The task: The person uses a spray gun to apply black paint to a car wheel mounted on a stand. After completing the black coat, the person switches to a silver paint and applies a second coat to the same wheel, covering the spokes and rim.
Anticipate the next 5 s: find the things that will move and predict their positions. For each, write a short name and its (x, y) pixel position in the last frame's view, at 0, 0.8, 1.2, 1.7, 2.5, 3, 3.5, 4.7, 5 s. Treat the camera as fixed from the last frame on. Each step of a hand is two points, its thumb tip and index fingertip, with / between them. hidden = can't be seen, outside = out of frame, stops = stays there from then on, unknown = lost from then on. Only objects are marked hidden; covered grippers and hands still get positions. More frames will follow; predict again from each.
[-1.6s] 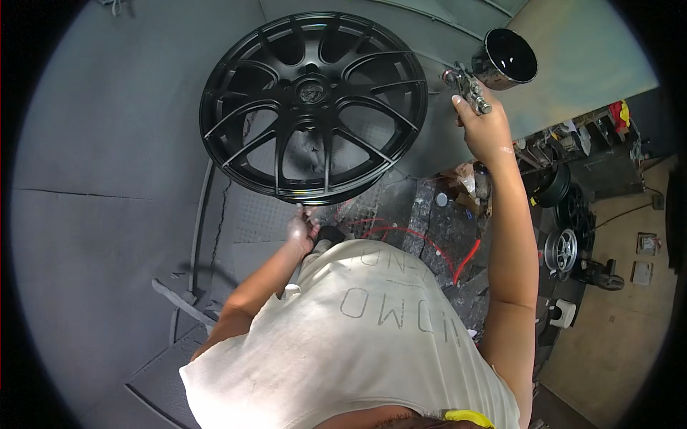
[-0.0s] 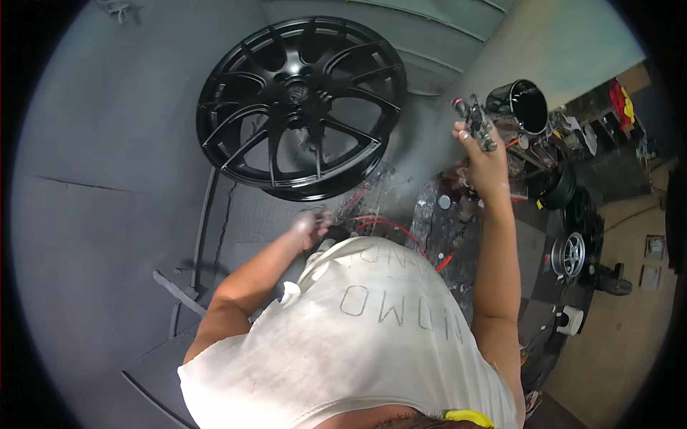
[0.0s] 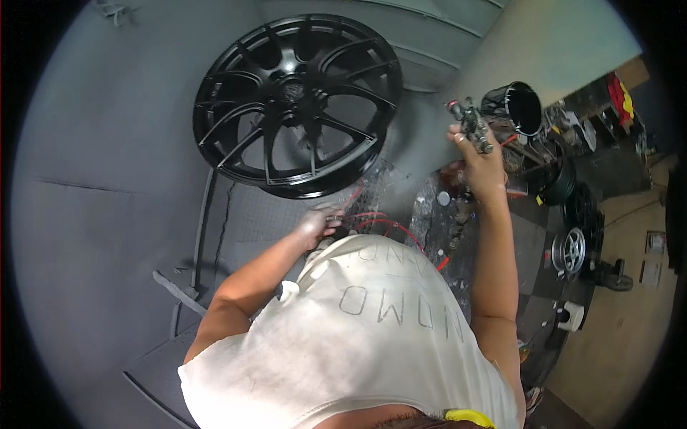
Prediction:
spray gun with black paint cup: (477, 120) (447, 207) (445, 195) (370, 121) (349, 182) (394, 157) (386, 131) (353, 177) (384, 128)
red air hose: (408, 233) (373, 226) (436, 279) (389, 257) (339, 243) (401, 267) (393, 253) (396, 256) (391, 244)
left hand: (325, 204)/(331, 206) (449, 243)/(446, 233) (374, 251)/(377, 249) (267, 193)/(272, 190) (320, 199)/(324, 200) (280, 196)/(282, 194) (313, 201)/(317, 201) (330, 200)/(334, 200) (301, 203)/(303, 200)
right hand: (454, 133)/(459, 114) (431, 246)/(427, 238) (441, 233)/(421, 191) (361, 151)/(360, 139) (348, 220)/(347, 192) (385, 191)/(384, 160) (375, 167)/(376, 132) (350, 213)/(349, 187) (372, 164)/(377, 134)

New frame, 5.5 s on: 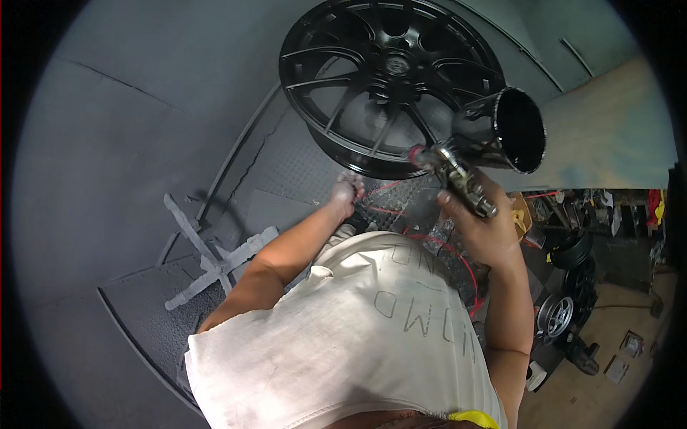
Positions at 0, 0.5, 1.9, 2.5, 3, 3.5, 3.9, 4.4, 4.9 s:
spray gun with black paint cup: (459, 169) (451, 189) (479, 240) (486, 212) (488, 3) (535, 10) (574, 112) (514, 152) (392, 55)
red air hose: (462, 257) (453, 265) (438, 258) (402, 213) (445, 166) (512, 213) (538, 237) (523, 235) (466, 149)
left hand: (352, 175)/(358, 175) (357, 179)/(359, 179) (361, 242)/(366, 247) (466, 266)/(475, 254) (325, 178)/(327, 183) (302, 98)/(312, 96) (317, 155)/(326, 153) (395, 203)/(399, 204) (363, 179)/(367, 180)
right hand: (445, 200)/(450, 171) (437, 217)/(437, 191) (466, 260)/(464, 233) (475, 234)/(478, 209) (474, 20)/(467, 17) (521, 23)/(526, 29) (567, 134)/(565, 130) (513, 184)/(505, 163) (391, 85)/(379, 72)

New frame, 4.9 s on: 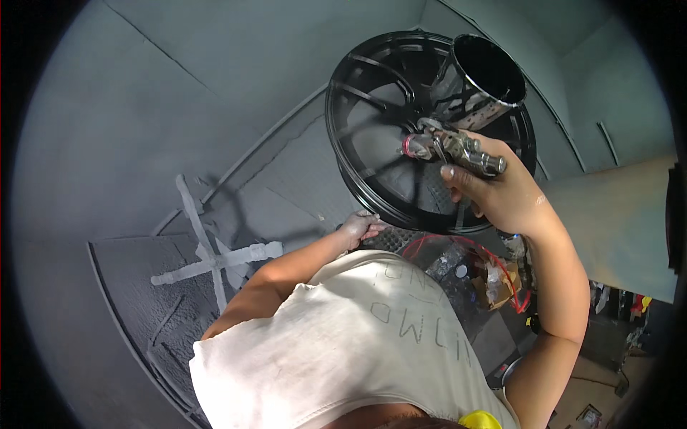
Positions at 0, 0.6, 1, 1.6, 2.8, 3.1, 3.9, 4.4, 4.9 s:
spray gun with black paint cup: (455, 142) (459, 61) (531, 68) (578, 185) (586, 170) (590, 166) (561, 271) (547, 276) (543, 274)
black alloy car wheel: (429, 123) (433, 129) (438, 123) (438, 130) (435, 129) (432, 128) (439, 131) (446, 127) (476, 133)
red air hose: (489, 255) (489, 253) (507, 257) (508, 300) (511, 305) (510, 309) (506, 321) (516, 308) (517, 283)
left hand: (377, 217)/(380, 219) (370, 214)/(376, 216) (375, 211)/(381, 212) (340, 200)/(343, 204) (339, 148)/(345, 148) (337, 137)/(343, 137) (412, 241)/(416, 244) (400, 274)/(401, 273) (426, 235)/(428, 234)
right hand: (446, 175)/(437, 151) (447, 81)/(450, 86) (519, 84)/(517, 81) (567, 199)/(568, 188) (571, 182)/(572, 176) (576, 179)/(574, 168) (547, 283)/(545, 279) (536, 290)/(535, 279) (536, 297)/(534, 273)

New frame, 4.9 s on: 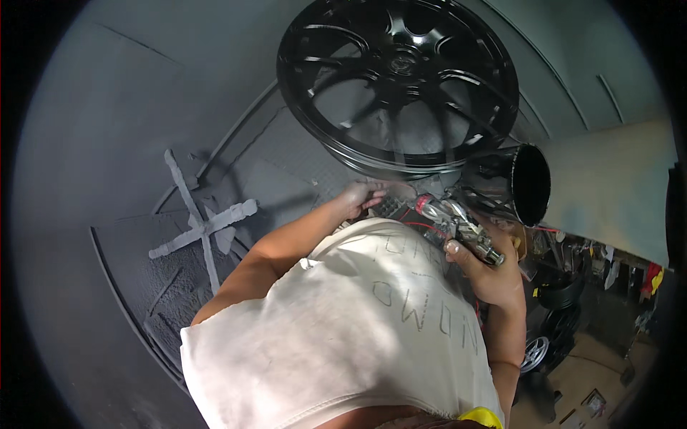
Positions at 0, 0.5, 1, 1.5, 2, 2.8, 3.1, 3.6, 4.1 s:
spray gun with black paint cup: (464, 219) (458, 209) (485, 201) (516, 245) (530, 263) (600, 122) (619, 156) (622, 150) (616, 164)
black alloy car wheel: (400, 73) (434, 85) (438, 89) (446, 84) (446, 84) (435, 67) (441, 71) (439, 69) (434, 65)
red air hose: (423, 226) (424, 229) (447, 249) (450, 232) (452, 218) (507, 258) (499, 276) (504, 274) (507, 279)
left hand: (379, 187)/(383, 186) (379, 187)/(385, 185) (392, 182)/(399, 183) (428, 222)/(431, 229) (460, 267)/(464, 265) (323, 104)/(334, 108) (333, 101)/(340, 106) (403, 194)/(406, 194) (325, 111)/(332, 111)
right hand: (451, 248)/(454, 217) (449, 243)/(449, 209) (468, 230)/(473, 191) (500, 262)/(506, 235) (518, 273)/(516, 260) (577, 145)/(576, 151) (600, 171)/(601, 181) (601, 167)/(600, 175) (598, 183)/(593, 187)

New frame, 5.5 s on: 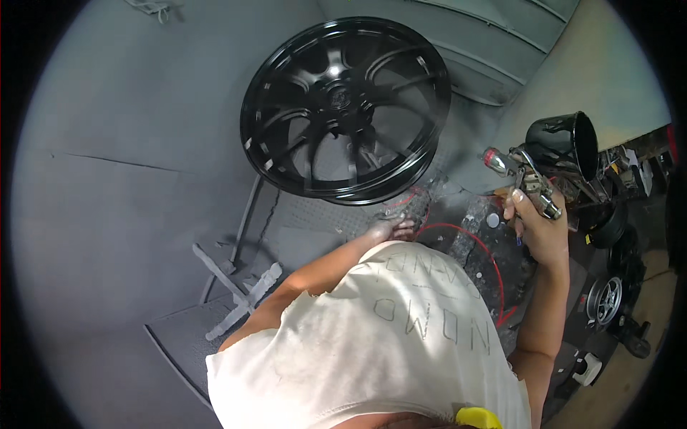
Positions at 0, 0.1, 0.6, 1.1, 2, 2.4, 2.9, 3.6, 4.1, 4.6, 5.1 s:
spray gun with black paint cup: (530, 177) (528, 179) (519, 183) (517, 183) (494, 184) (488, 204) (537, 169) (504, 214) (483, 210) (291, 89) outside
black alloy car wheel: (341, 105) (340, 105) (340, 105) (346, 105) (349, 109) (350, 110) (346, 108) (348, 106) (378, 94) (368, 93) (372, 98)
red air hose: (487, 251) (488, 249) (490, 241) (497, 239) (459, 233) (451, 235) (464, 239) (467, 250) (428, 225) (378, 175) (434, 196)
left hand: (402, 210)/(409, 217) (382, 207)/(386, 210) (377, 204)/(381, 206) (384, 203)/(391, 206) (307, 194)/(317, 194) (339, 206)/(347, 206) (308, 200)/(315, 200) (436, 237)/(439, 235) (407, 210)/(411, 210) (371, 204)/(375, 197) (371, 203)/(376, 203)
right hand: (518, 190)/(514, 188) (514, 194)/(510, 185) (505, 202)/(502, 175) (506, 200)/(501, 175) (477, 208)/(481, 186) (473, 226)/(474, 204) (515, 185)/(517, 176) (491, 237)/(491, 212) (481, 245)/(475, 212) (292, 121)/(288, 100) outside

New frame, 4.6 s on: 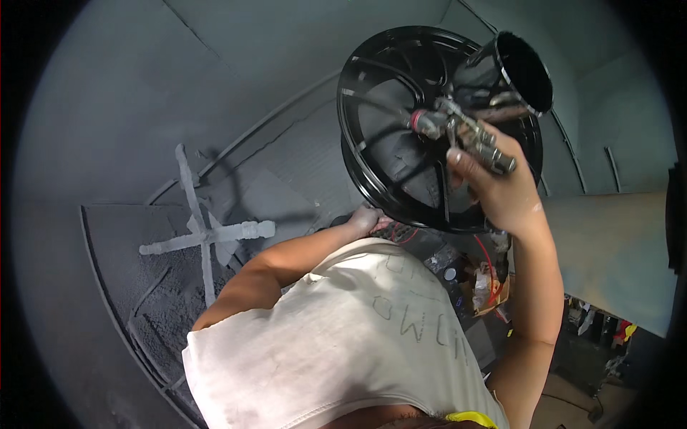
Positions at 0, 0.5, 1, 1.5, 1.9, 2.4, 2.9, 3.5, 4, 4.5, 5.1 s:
spray gun with black paint cup: (468, 129) (577, 106) (582, 218) (594, 197) (597, 189) (608, 213) (552, 300) (524, 302) (570, 222) (567, 231) (557, 274)
black alloy car wheel: (442, 120) (443, 127) (435, 128) (437, 134) (434, 134) (428, 127) (428, 123) (444, 129) (454, 130) (449, 132) (445, 127)
red air hose: (488, 264) (494, 288) (506, 305) (478, 331) (487, 324) (477, 326) (483, 348) (503, 322) (517, 311) (501, 308) (477, 307)
left hand: (381, 211)/(387, 207) (382, 210)/(387, 214) (353, 178)/(357, 182) (344, 110)/(349, 113) (343, 132)/(347, 135) (342, 116)/(346, 119) (373, 237)/(378, 241) (372, 248)/(371, 242) (381, 223)/(387, 222) (373, 218)/(380, 214) (355, 198)/(362, 196)
right hand: (451, 159)/(449, 127) (561, 117)/(560, 117) (571, 230)/(571, 227) (577, 206)/(576, 198) (579, 196)/(578, 193) (588, 221)/(587, 227) (536, 315)/(540, 302) (507, 329)/(518, 298) (553, 250)/(557, 219) (554, 245)/(554, 243) (538, 292)/(540, 287)

